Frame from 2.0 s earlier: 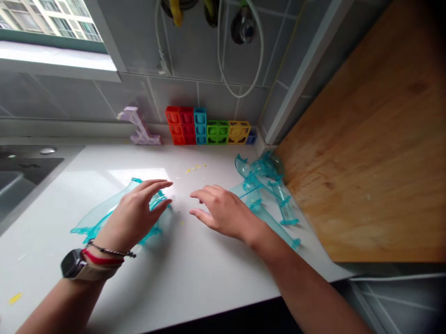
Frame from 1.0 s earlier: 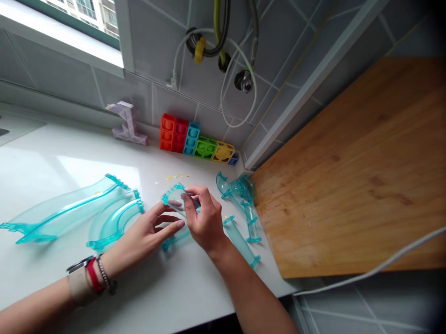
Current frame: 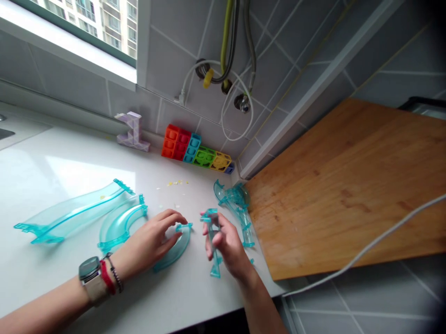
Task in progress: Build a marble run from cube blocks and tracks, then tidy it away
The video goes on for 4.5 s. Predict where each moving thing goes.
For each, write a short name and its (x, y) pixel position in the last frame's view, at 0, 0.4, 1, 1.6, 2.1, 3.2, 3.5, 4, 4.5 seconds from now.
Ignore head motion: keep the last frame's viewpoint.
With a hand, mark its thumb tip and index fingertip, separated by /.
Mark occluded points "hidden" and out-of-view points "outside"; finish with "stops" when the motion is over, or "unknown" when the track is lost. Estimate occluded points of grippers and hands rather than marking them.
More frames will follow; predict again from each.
long straight teal track: (213, 243) (229, 235) (187, 233) (167, 227) (168, 228) (177, 240) (168, 233) (161, 243) (167, 245)
long straight teal track: (235, 242) (234, 241) (201, 233) (196, 220) (194, 237) (186, 237) (196, 230) (179, 242) (176, 246)
small curved teal track: (177, 250) (171, 256) (163, 258) (163, 258) (163, 258) (163, 258) (163, 258) (163, 258) hidden
left hand: (183, 233)/(189, 226) (184, 231)/(189, 228) (183, 226)/(187, 203) (166, 199)/(180, 199) (168, 203)/(178, 195) (180, 216)/(183, 199) (174, 207)/(179, 200) (175, 210)/(180, 204) (178, 211)/(182, 214)
right hand: (209, 231)/(199, 218) (232, 246)/(231, 237) (193, 227)/(190, 214) (202, 204)/(195, 204) (192, 206)/(189, 215) (187, 209)/(194, 221) (203, 200)/(202, 211) (184, 209)/(182, 221) (182, 210)/(185, 223)

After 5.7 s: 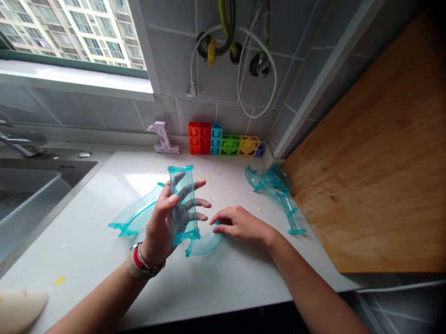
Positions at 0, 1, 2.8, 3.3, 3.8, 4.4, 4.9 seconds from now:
long straight teal track: (183, 204) (217, 211) (190, 232) (187, 229) stops
long straight teal track: (183, 204) (217, 211) (190, 232) (187, 229) stops
small curved teal track: (206, 244) (220, 210) stops
small curved teal track: (252, 177) (252, 177) (252, 177) (252, 177) (252, 177) (261, 195) (243, 227)
short straight teal track: hidden hidden (272, 187) (272, 187) (273, 190) (278, 212) (263, 273)
left hand: (185, 194)/(189, 173) (202, 195)/(220, 196) unknown
right hand: (213, 231)/(208, 228) (228, 204)/(228, 196) (198, 236)/(195, 212) (227, 208)/(222, 206) (278, 200)/(279, 197) (282, 206)/(293, 213) (267, 293)/(287, 284)

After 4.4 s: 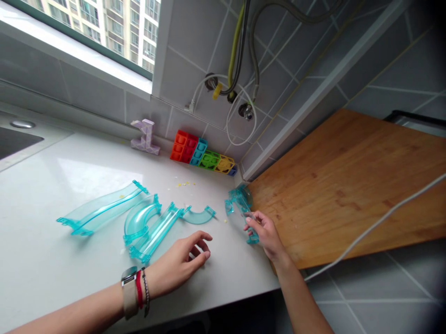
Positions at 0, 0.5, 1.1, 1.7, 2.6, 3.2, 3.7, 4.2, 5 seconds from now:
small curved teal track: (199, 217) (199, 217) (199, 217) (199, 217) (199, 217) (199, 217) (199, 217) (199, 217) (219, 209)
small curved teal track: (232, 208) (234, 232) stops
short straight teal track: (243, 223) (229, 270) (249, 220) (224, 237) (200, 248) (205, 260) (208, 260) (192, 229) (188, 230)
short straight teal track: (251, 232) (251, 232) (250, 226) (225, 250) (204, 248) (208, 260) (208, 260) (192, 229) (188, 230)
left hand: (211, 251)/(213, 243) (210, 257)/(212, 235) (213, 251)/(211, 255) (215, 252)/(220, 233) (206, 231)/(210, 232) (208, 244)/(209, 250) (207, 239)/(210, 231) (204, 268)/(220, 268) (208, 257)/(213, 260)
right hand: (247, 219)/(253, 226) (229, 288)/(243, 281) (248, 228)/(253, 224) (213, 256)/(221, 238) (208, 234)/(205, 228) (210, 248)/(207, 239) (212, 242)/(210, 233) (196, 238)/(206, 224) (226, 213)/(225, 206)

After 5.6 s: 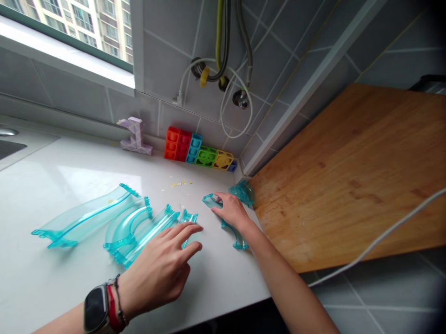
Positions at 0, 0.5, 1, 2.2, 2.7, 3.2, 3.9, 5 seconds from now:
small curved teal track: (213, 202) (245, 200) (268, 233) (270, 243) (260, 246) (251, 234) (234, 239) (234, 227)
small curved teal track: (236, 233) (236, 233) (236, 233) (236, 218) (250, 240) (233, 236) (230, 241) (231, 230)
left hand: (182, 259)/(199, 253) (196, 269)/(212, 272) (215, 303)/(224, 308) (241, 222)/(235, 216) (255, 252)/(248, 240) (237, 237)/(232, 219) (239, 237)/(233, 229) (234, 232)/(230, 225)
right hand: (213, 207)/(211, 195) (254, 196)/(247, 189) (275, 228)/(262, 229) (279, 236)/(264, 239) (268, 237)/(255, 235) (259, 244)/(255, 242) (247, 236)/(239, 231) (249, 240)/(242, 224)

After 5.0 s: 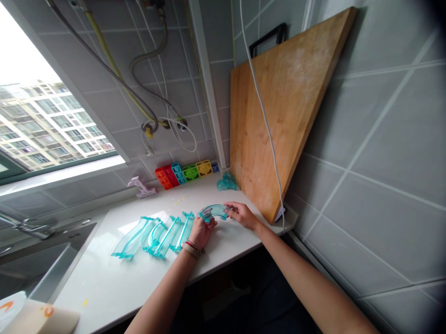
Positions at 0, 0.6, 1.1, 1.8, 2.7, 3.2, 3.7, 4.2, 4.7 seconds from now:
small curved teal track: (215, 210) (219, 207) (218, 207) (219, 212) (203, 221) stops
small curved teal track: (215, 212) (219, 210) (219, 208) (219, 212) (203, 221) stops
left hand: (211, 213)/(212, 210) (213, 210)/(207, 204) (212, 210)/(209, 206) (230, 249)/(236, 244) (218, 248)/(224, 245) stops
right hand: (225, 212)/(223, 206) (229, 207)/(231, 215) (228, 209)/(228, 202) (220, 217)/(223, 210) (227, 189)/(227, 181) (231, 191)/(230, 188) (229, 187)/(225, 184) (219, 194)/(215, 186) (221, 193)/(216, 182)

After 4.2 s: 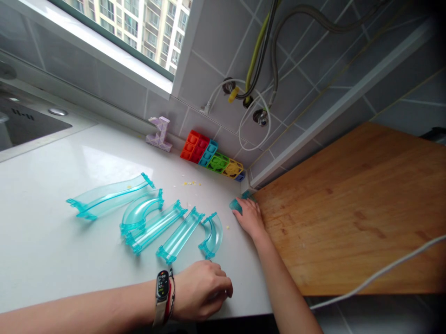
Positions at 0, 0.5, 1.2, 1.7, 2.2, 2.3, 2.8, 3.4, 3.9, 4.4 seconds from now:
long wavy teal track: (110, 197) (110, 197) (110, 197) (155, 202) (203, 219) (212, 221) (217, 224) stops
large curved teal track: (139, 211) (139, 211) (139, 211) (160, 216) (210, 228) (220, 230) (228, 234) stops
long straight teal track: (157, 227) (157, 227) (157, 227) (170, 229) (219, 239) (229, 241) (245, 245) stops
long straight teal track: (157, 227) (157, 227) (157, 227) (170, 229) (219, 239) (229, 241) (245, 245) stops
small curved teal track: (213, 236) (213, 236) (213, 236) (223, 234) (249, 235) (254, 237) (263, 240) stops
small curved teal track: (213, 236) (213, 236) (213, 236) (223, 234) (249, 235) (254, 237) (263, 240) stops
short straight teal track: (180, 236) (180, 236) (180, 236) (180, 236) (232, 242) (242, 243) (255, 241) stops
short straight teal track: (180, 236) (180, 236) (180, 236) (180, 236) (232, 242) (242, 243) (255, 241) stops
left hand: (221, 299)/(231, 302) (221, 300)/(231, 303) (164, 216)/(162, 179) (170, 225)/(166, 191) (218, 232)/(206, 204) (227, 233)/(215, 208) (229, 219)/(217, 197) (192, 182)/(190, 185) (175, 154)/(169, 147) (169, 129)/(163, 128)
right hand: (235, 209)/(236, 198) (237, 210)/(240, 195) (201, 269)/(221, 233) (228, 250)/(225, 241) (254, 247)/(252, 238) (258, 246)/(256, 238) (260, 276)/(258, 261) (201, 276)/(195, 274) (200, 273)/(194, 272) (203, 269)/(197, 271)

